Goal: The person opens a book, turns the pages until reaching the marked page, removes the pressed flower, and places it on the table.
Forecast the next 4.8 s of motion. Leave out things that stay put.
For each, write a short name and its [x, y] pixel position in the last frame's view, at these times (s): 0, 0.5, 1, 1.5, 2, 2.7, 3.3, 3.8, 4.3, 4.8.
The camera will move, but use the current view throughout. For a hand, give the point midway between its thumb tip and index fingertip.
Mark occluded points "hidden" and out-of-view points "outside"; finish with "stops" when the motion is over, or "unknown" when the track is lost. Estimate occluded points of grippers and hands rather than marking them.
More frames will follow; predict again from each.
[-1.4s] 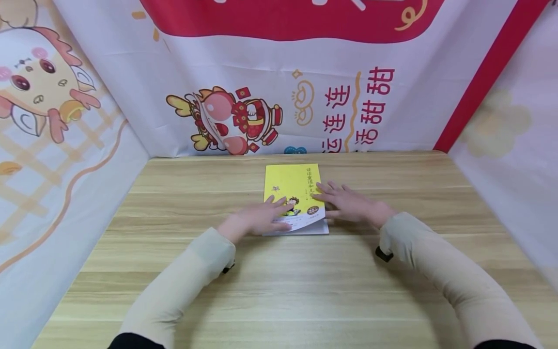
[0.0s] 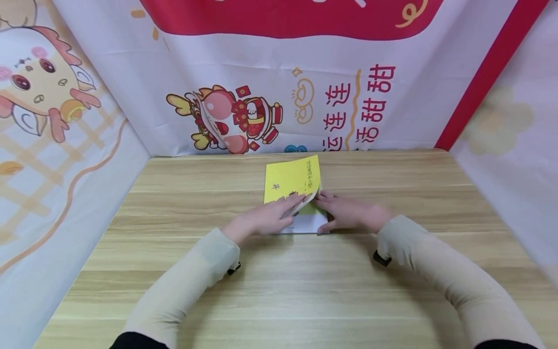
yellow paperback book: [294, 195] [294, 194] [294, 194] [293, 195] [283, 193] [272, 193] [270, 195] stops
left hand: [297, 206] [307, 205] [307, 204] [278, 199] [253, 192] [258, 196] [257, 203] [256, 203] unknown

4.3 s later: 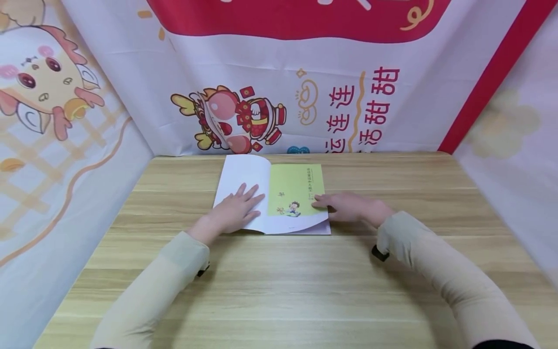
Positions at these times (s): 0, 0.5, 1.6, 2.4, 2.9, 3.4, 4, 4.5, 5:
right hand: [313, 210] [313, 206] [300, 193] [283, 185] [273, 197] [264, 204] [258, 207] [263, 211] [285, 215]

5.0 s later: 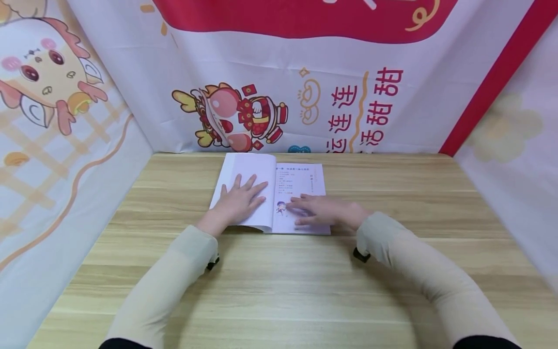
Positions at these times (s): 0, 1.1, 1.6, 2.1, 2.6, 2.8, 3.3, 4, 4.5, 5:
right hand: [285, 214] [304, 224] [308, 223] [312, 222] [311, 211] [306, 206] [299, 192] [296, 191] [287, 197] [276, 201]

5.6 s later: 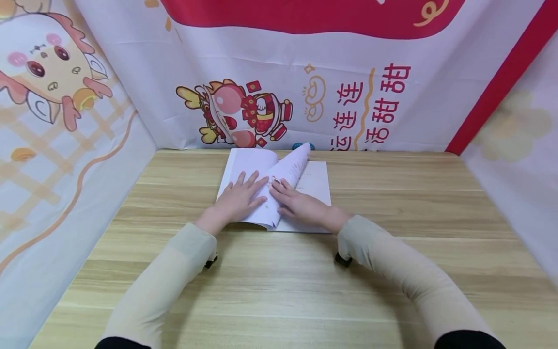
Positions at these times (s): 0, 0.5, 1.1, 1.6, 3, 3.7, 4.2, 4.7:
right hand: [269, 199] [267, 202] [277, 205] [294, 218] [315, 219] [316, 201] [311, 178] [309, 171]

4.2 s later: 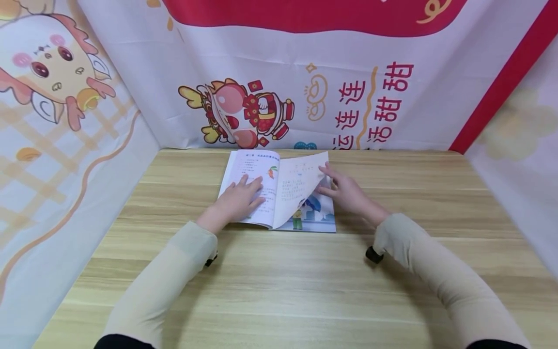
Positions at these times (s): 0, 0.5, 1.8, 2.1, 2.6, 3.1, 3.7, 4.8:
left hand: [260, 189] [261, 189] [245, 161] [245, 168] [250, 173] unknown
right hand: [313, 177] [311, 170] [276, 202] [275, 204] [272, 205] [271, 206] [281, 215] [311, 222]

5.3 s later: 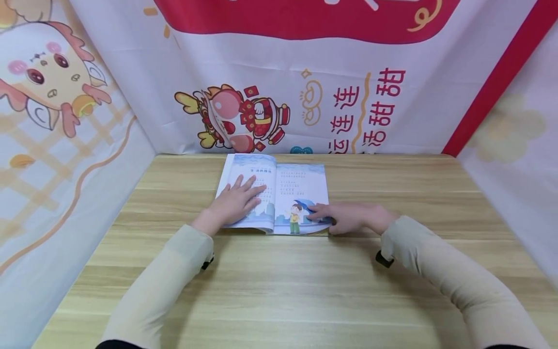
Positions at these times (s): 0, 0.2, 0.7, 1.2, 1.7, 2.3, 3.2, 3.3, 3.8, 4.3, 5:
right hand: [312, 223] [311, 222] [314, 213] [309, 196] [305, 186] [302, 197] [271, 206] [268, 207] [262, 209] [263, 205] [291, 216]

